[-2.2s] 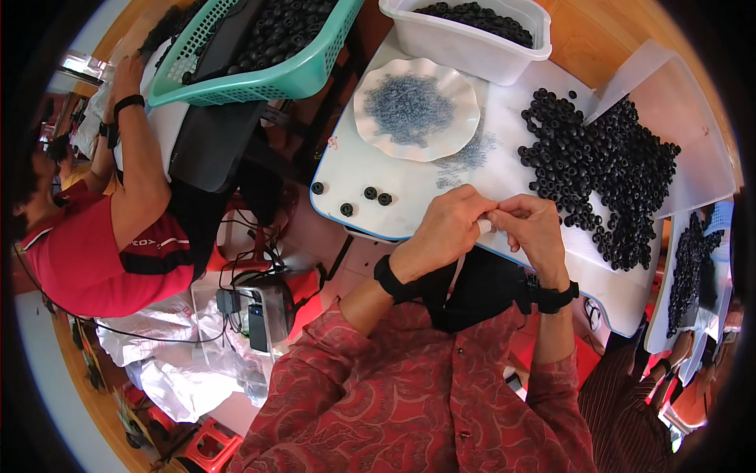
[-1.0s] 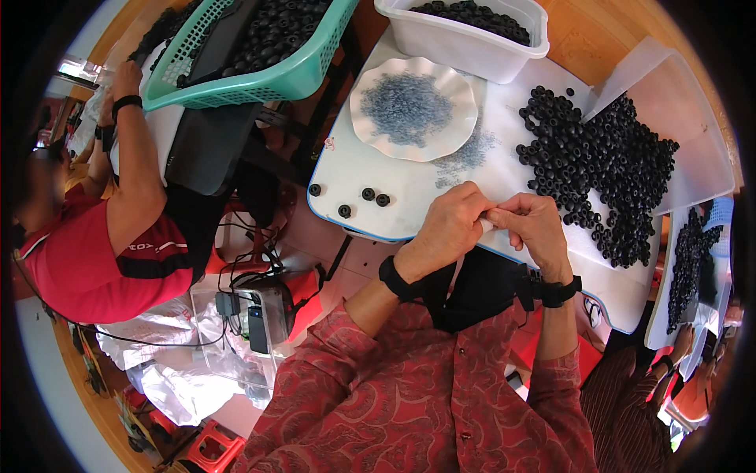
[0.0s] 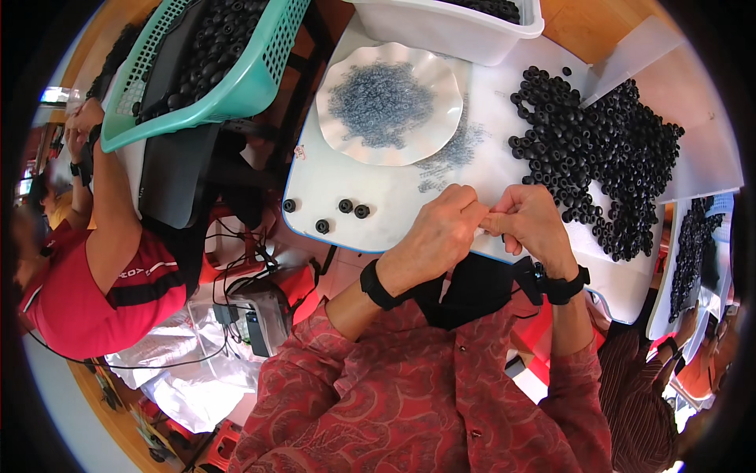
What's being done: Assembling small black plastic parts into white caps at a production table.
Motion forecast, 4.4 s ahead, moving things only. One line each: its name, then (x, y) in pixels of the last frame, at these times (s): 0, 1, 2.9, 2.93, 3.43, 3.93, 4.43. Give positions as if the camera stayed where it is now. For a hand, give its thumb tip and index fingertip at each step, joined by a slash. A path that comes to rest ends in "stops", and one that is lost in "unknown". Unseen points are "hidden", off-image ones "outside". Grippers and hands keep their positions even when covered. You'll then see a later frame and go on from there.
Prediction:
small black plastic plug: hidden hidden (491, 234) (491, 234) (493, 239) (494, 243) (502, 214)
left hand: (465, 224)/(483, 217) (468, 218)/(483, 206) outside outside (479, 242)/(503, 233) (481, 240)/(497, 234) (487, 212)/(500, 205)
right hand: (484, 219)/(498, 223) (493, 206)/(494, 213) (518, 247)/(514, 248) (516, 247)/(513, 248) (517, 243)/(517, 240) (533, 242)/(533, 237) (561, 224)/(568, 212)

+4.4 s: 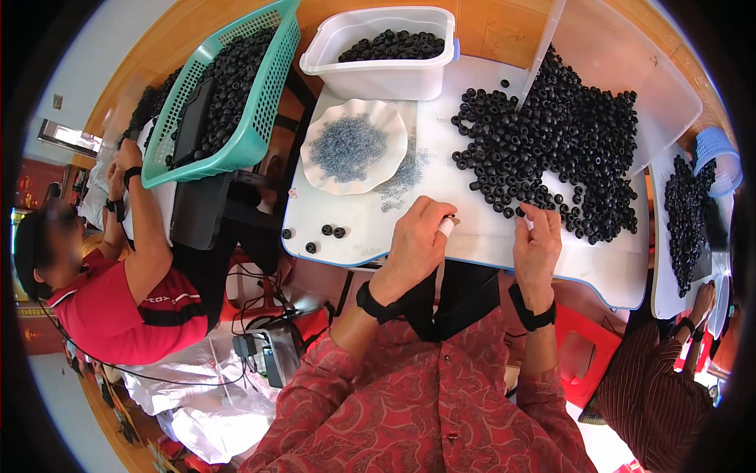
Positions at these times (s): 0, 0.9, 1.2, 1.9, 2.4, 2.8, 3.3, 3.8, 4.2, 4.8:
black plastic ring: (521, 212) (502, 224) (481, 232) (458, 237) (439, 234) (436, 235) (447, 239) (453, 242) stops
small black plastic plug: (456, 220) (453, 201) (450, 203) (450, 203) (450, 203) (459, 214) (470, 229) (469, 236) (464, 238) (462, 238)
left hand: (442, 221)/(451, 212) (441, 207)/(453, 192) (463, 232)/(475, 217) (448, 240)/(458, 232) (428, 233)/(443, 222) (426, 236)/(441, 222) (437, 240)/(451, 226) (441, 242)/(456, 231) stops
right hand: (523, 221)/(526, 207) (505, 233)/(511, 220) (484, 241)/(493, 224) (460, 246)/(465, 231) (461, 214)/(455, 198) (462, 213)/(458, 204) (479, 230)/(471, 220) (476, 239)/(469, 226) (468, 242)/(466, 232) (464, 244)/(465, 234)

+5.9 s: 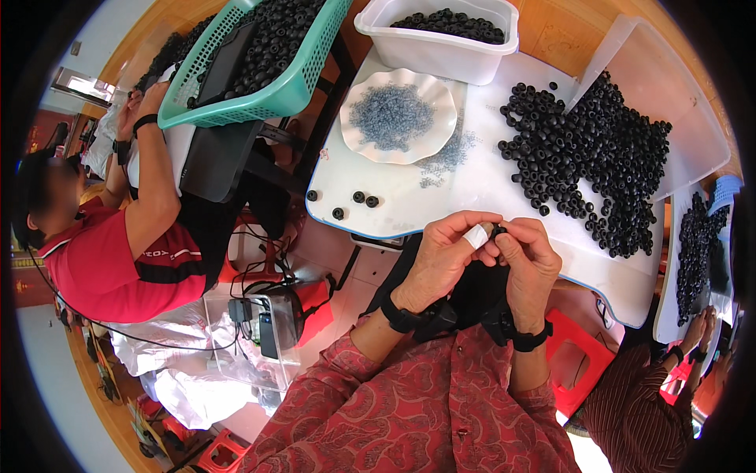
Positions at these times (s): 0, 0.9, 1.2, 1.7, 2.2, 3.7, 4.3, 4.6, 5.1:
black plastic ring: (496, 231) (495, 231) (495, 230) (494, 228) (493, 229) (492, 231) (493, 232) (489, 233) (476, 231)
left hand: (484, 228)/(499, 218) (484, 230)/(498, 217) (484, 230)/(496, 218) (481, 227)/(494, 215) (482, 230)/(493, 218) (483, 237)/(494, 220) (481, 231)/(495, 220) (480, 234)/(491, 220) (470, 231)/(479, 220)

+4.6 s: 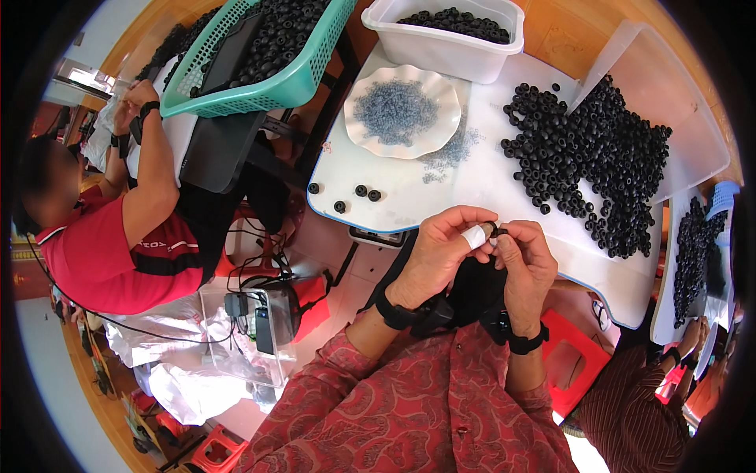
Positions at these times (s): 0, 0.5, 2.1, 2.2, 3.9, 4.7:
black plastic ring: (491, 229) (479, 227) (472, 222) (473, 223) (461, 223) (457, 218)
left hand: (483, 230)/(493, 217) (472, 227)/(482, 216) (463, 222)/(473, 212) (463, 222)/(474, 212) (453, 224)/(464, 214) (450, 221)/(461, 207)
right hand: (503, 238)/(505, 230) (498, 232)/(501, 228) (560, 216)/(562, 209) (562, 215)/(564, 209) (488, 169)/(483, 161) (495, 188)/(496, 187)

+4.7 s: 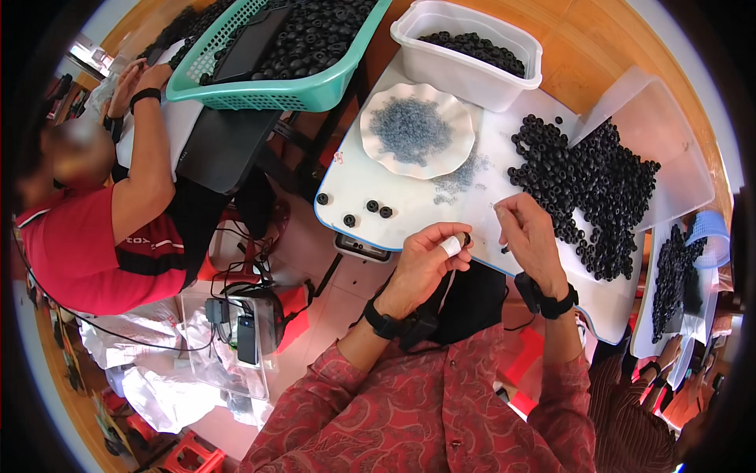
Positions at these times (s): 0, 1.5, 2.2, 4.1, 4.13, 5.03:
black plastic ring: (465, 239) (486, 259) (473, 290) (478, 270) (478, 270) (499, 277)
small black plastic plug: (504, 250) (504, 250) (504, 250) (506, 247) (506, 247) (515, 281)
left hand: (459, 242)/(469, 229) (474, 262)/(490, 248) (469, 288)/(481, 277) (469, 269)/(480, 260) (469, 269)/(481, 260) (489, 277)/(502, 265)
right hand: (503, 213)/(503, 213) (497, 268)/(498, 266) (489, 304)/(488, 296) (505, 250)/(510, 250) (504, 250)/(510, 250) (515, 286)/(516, 275)

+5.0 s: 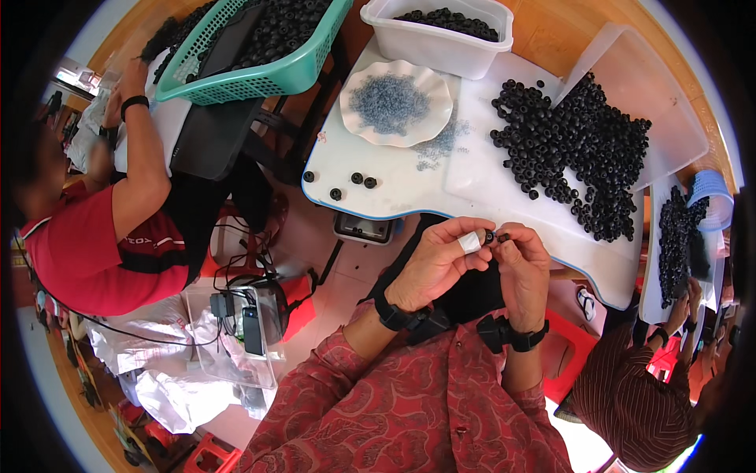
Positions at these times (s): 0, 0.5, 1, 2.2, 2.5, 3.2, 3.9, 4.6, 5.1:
left hand: (476, 237)/(490, 225) (481, 231)/(494, 217) (484, 225)/(495, 212) (484, 223)/(495, 212) (482, 224)/(494, 215) (482, 233)/(492, 222) (480, 232)/(491, 223) (474, 236)/(485, 227) (481, 241)/(491, 234)

